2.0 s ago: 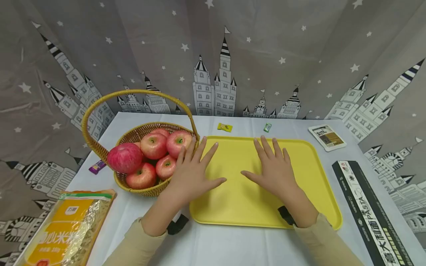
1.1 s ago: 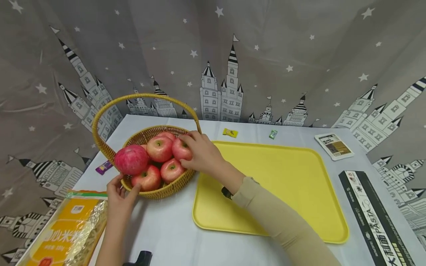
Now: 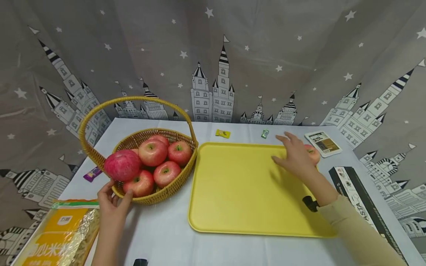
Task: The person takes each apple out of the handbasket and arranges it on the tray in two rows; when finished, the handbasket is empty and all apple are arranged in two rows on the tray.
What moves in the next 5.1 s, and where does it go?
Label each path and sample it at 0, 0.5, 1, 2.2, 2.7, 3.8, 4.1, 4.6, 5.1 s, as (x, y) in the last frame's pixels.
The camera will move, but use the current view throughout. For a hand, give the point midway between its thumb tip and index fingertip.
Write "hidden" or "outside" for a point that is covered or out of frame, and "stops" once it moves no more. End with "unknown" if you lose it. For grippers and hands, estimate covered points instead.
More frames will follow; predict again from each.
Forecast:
red-yellow apple: (152, 152) (152, 152) (164, 150) (273, 151) stops
dark pinkish-red apple: (122, 165) (122, 165) (122, 165) (122, 165) (122, 165) (233, 143) (242, 144) (236, 145) (240, 147)
right hand: (265, 147) (154, 154) (158, 148) (241, 144) (133, 160) (224, 141) (233, 143) (220, 141) (156, 164)

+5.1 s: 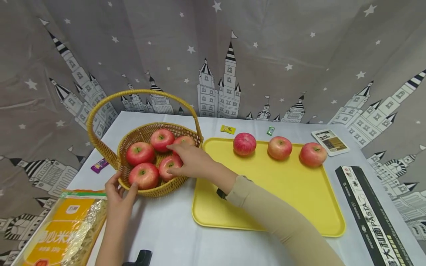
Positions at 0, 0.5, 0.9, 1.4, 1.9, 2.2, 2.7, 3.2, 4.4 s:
red-yellow apple: (170, 168) (168, 168) (184, 147) (215, 146) stops
red-yellow apple: (184, 143) (184, 143) (184, 143) (184, 143) (184, 143) (180, 149) (176, 148) (249, 156) (320, 179)
right hand: (162, 158) (160, 166) (174, 145) (204, 141) (190, 140) (170, 148) (166, 149) (234, 155) (291, 166)

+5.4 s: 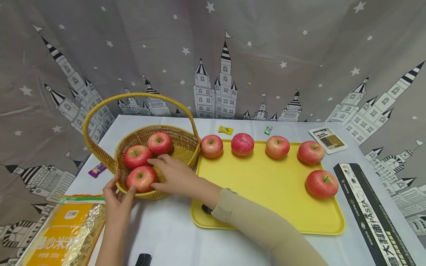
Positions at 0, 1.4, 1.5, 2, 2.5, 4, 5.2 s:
red-yellow apple: (142, 180) (261, 163) (275, 170) (281, 177) stops
red-yellow apple: (160, 143) (160, 143) (160, 143) (160, 143) (160, 143) (168, 146) (237, 173)
right hand: (144, 173) (251, 165) (264, 169) (269, 166) (199, 149) (162, 146) (213, 158)

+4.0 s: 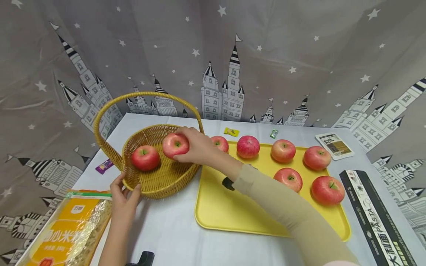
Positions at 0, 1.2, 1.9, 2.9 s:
red-yellow apple: (176, 146) (243, 175) stops
right hand: (169, 145) (219, 159) (141, 151) unknown

